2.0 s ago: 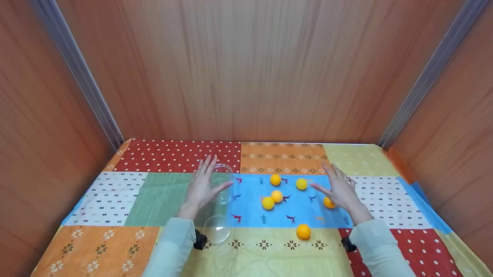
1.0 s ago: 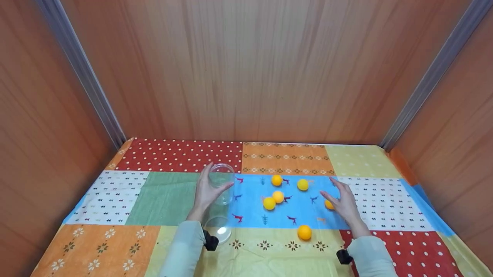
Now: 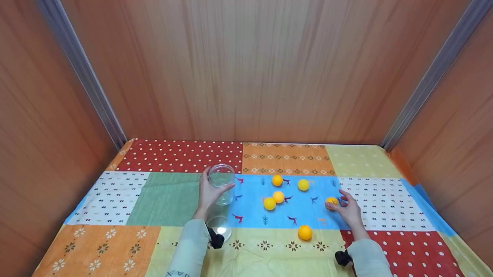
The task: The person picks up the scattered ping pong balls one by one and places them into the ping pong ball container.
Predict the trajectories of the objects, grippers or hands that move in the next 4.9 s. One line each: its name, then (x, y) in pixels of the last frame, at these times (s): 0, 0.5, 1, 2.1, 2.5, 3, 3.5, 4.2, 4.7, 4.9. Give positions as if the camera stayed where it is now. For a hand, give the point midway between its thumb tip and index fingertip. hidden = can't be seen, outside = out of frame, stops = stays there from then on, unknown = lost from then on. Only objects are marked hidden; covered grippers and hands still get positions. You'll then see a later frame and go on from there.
orange ping pong ball with dark logo: (332, 203) (332, 204) (331, 204) (327, 203) (321, 199) (308, 193) (296, 188) (282, 183) (273, 180) (269, 178)
right hand: (331, 196) (330, 200) (328, 203) (323, 203) (316, 198) (303, 192) (292, 187) (278, 181) (269, 178) (265, 177)

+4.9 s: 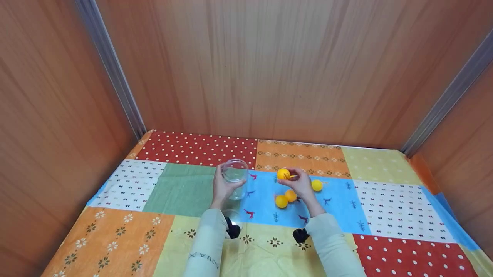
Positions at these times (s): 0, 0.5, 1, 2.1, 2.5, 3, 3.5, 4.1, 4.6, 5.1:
orange ping pong ball with dark logo: (283, 175) (274, 170) (261, 168) (241, 164) (238, 180) stops
right hand: (279, 175) (269, 172) (256, 170) (239, 166) (238, 164) (240, 162) (250, 163) (260, 176) (267, 189) (280, 203)

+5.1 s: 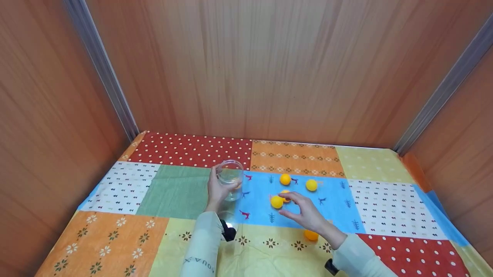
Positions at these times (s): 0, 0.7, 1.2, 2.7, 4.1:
right hand: (275, 204) (291, 218) (298, 226) (299, 231) unknown

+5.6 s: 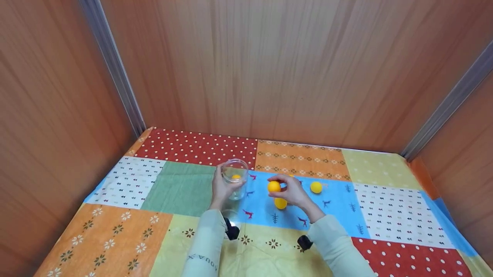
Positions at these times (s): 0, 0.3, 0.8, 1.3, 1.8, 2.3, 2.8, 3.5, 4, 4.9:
orange ping pong ball: (274, 187) (270, 182) (262, 173) (251, 169) (244, 165) (239, 165) hidden hidden hidden hidden
right hand: (265, 187) (261, 182) (253, 172) (244, 167) (236, 165) (234, 162) (245, 157) (272, 158) (289, 161) (307, 172)

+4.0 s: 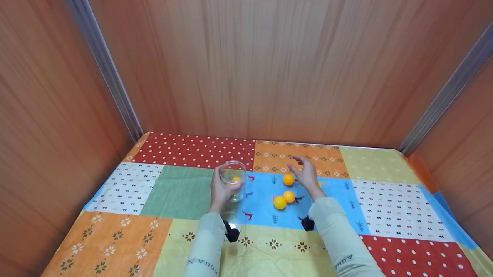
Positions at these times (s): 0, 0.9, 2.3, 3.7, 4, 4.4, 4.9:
yellow ping pong ball: hidden hidden (315, 186) (310, 180) (303, 177) (296, 175) (286, 173)
right hand: (287, 161) (305, 171) (311, 183) (304, 178) (298, 175) (290, 173) (281, 171)

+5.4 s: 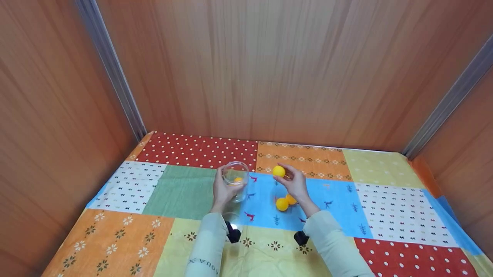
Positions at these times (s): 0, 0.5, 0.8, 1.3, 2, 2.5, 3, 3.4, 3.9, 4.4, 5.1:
yellow ping pong ball: (279, 172) (266, 169) (259, 167) (250, 166) (240, 169) (231, 179) stops
right hand: (273, 170) (260, 167) (254, 165) (244, 164) (238, 163) (242, 162) (254, 166) (264, 170) (274, 177) (283, 181) (288, 188)

